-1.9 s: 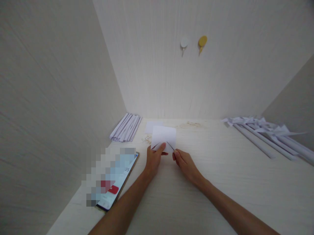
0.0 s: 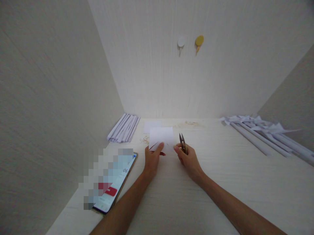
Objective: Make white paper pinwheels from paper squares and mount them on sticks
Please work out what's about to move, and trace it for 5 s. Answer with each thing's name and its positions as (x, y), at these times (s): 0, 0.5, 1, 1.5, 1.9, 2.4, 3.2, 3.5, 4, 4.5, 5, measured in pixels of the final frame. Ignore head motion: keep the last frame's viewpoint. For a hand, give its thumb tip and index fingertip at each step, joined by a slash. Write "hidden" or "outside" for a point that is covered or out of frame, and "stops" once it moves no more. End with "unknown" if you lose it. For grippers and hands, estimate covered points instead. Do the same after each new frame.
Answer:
creased white paper square: (161, 139) (163, 140) (163, 140) (161, 140) (156, 139) (159, 140) (161, 140) (163, 141) (158, 140) (150, 140) (151, 140)
small metal thread snips: (183, 144) (178, 145) (177, 146) (177, 146) (180, 145) (181, 146) (182, 145) (182, 145) (181, 146) (174, 148) (169, 151)
left hand: (164, 143)/(163, 142) (167, 144)/(165, 146) (166, 144)/(166, 144) (170, 146)/(168, 146) (165, 144)/(161, 141) (168, 145)/(164, 142) (170, 146)/(167, 143) (170, 146)/(167, 143) (168, 145)/(166, 145) (158, 140)/(159, 142) (161, 141)/(161, 142)
right hand: (173, 147)/(177, 151) (173, 148)/(178, 156) (173, 148)/(176, 157) (171, 150)/(176, 156) (173, 149)/(173, 153) (170, 151)/(172, 153) (171, 149)/(173, 153) (172, 150)/(175, 154) (173, 149)/(176, 154) (170, 151)/(171, 157) (172, 149)/(173, 162)

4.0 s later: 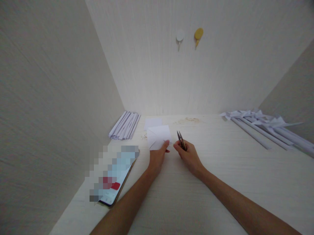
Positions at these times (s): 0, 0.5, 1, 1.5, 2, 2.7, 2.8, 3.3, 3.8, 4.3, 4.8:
creased white paper square: (158, 136) (151, 136) (152, 136) (152, 136) (153, 136) (153, 137) (153, 137) (152, 137) (153, 137) (151, 136) (150, 137)
small metal thread snips: (182, 141) (175, 143) (170, 146) (170, 145) (171, 146) (171, 146) (171, 146) (171, 146) (171, 146) (170, 146) (177, 142)
left hand: (168, 140)/(167, 141) (159, 136)/(160, 138) (162, 137)/(162, 138) (163, 137)/(162, 138) (163, 138)/(162, 138) (163, 138)/(163, 139) (163, 138)/(163, 139) (162, 138)/(162, 139) (163, 138)/(162, 139) (161, 138)/(162, 138) (159, 137)/(159, 138)
right hand: (174, 145)/(176, 149) (171, 147)/(172, 152) (172, 144)/(174, 157) (173, 144)/(175, 156) (173, 145)/(176, 157) (173, 145)/(176, 157) (173, 145)/(176, 157) (173, 145)/(176, 157) (173, 145)/(176, 158) (172, 146)/(176, 158) (177, 139)/(172, 145)

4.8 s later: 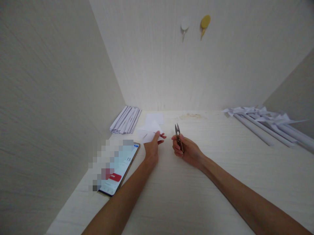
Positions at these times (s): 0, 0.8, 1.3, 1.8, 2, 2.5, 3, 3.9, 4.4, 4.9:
right hand: (178, 134)/(174, 140) (177, 137)/(173, 143) (175, 139)/(178, 142) (177, 135)/(172, 137) (178, 135)/(175, 138) (177, 136)/(173, 140) (177, 139)/(170, 140) (173, 143)/(175, 144) (175, 138)/(170, 143) (176, 138)/(172, 143)

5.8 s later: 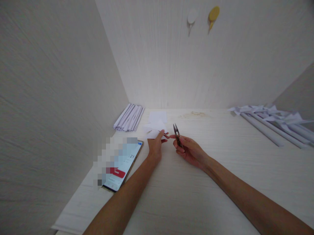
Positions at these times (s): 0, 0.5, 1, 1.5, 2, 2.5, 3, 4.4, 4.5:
creased white paper square: (155, 130) (157, 130) (166, 130) (170, 130) (170, 124) (173, 132) (167, 129) stops
small metal thread snips: (177, 136) (177, 136) (183, 133) (189, 132) (190, 131) (193, 130) (186, 134) (189, 134) (188, 133)
left hand: (165, 130)/(164, 131) (166, 130)/(165, 130) (176, 135)/(173, 134) (168, 132)/(167, 130) (169, 131)/(167, 131) (180, 139)/(177, 133) (175, 134)/(171, 132) (176, 134)/(173, 134) (176, 135)/(173, 135)
right hand: (179, 138)/(172, 137) (178, 138)/(174, 140) (177, 137)/(179, 139) (181, 135)/(184, 138) (181, 135)/(185, 138) (183, 134)/(188, 138) (176, 141)/(179, 141) (177, 139)/(182, 140) (177, 139)/(183, 140)

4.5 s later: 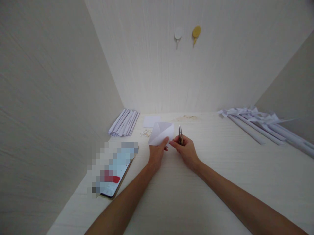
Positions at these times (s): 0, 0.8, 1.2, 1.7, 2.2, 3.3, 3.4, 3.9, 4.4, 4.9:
creased white paper square: (162, 133) (163, 134) (149, 132) (148, 131) (148, 131) (149, 131) (149, 131) (149, 131) (147, 131) (160, 132)
small metal thread snips: (180, 136) (182, 136) (173, 139) (168, 144) (168, 144) (168, 145) (168, 145) (168, 145) (169, 141) (174, 138)
left hand: (169, 138)/(167, 138) (171, 140)/(167, 139) (160, 134)/(160, 136) (159, 133)/(157, 134) (159, 134)/(157, 133) (159, 133)/(158, 133) (159, 133)/(158, 133) (158, 133)/(157, 133) (157, 133)/(154, 132) (169, 138)/(166, 136)
right hand: (170, 142)/(175, 143) (170, 143)/(177, 143) (172, 137)/(168, 141) (167, 144)/(165, 151) (166, 145)/(164, 150) (166, 145)/(164, 150) (166, 145)/(164, 150) (166, 145)/(165, 150) (168, 142)/(167, 146) (168, 143)/(172, 146)

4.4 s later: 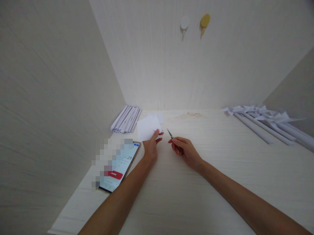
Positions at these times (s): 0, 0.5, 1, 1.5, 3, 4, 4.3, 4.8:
creased white paper square: (149, 128) (163, 129) (164, 129) (168, 129) (164, 128) (157, 128) (153, 127) (154, 127)
small metal thread snips: (173, 138) (178, 136) (180, 136) (187, 133) (180, 136) (177, 136) (171, 138) (170, 140)
left hand: (160, 130)/(157, 129) (172, 135)/(169, 133) (173, 136)/(169, 133) (165, 132)/(165, 132) (171, 134)/(168, 133) (165, 132)/(166, 136) (160, 130)/(161, 131) (161, 130)/(162, 132)
right hand: (171, 140)/(170, 144) (172, 141)/(175, 144) (172, 140)/(174, 143) (178, 137)/(181, 138) (172, 140)/(175, 143) (177, 135)/(171, 139) (171, 141)/(167, 144) (170, 142)/(171, 152)

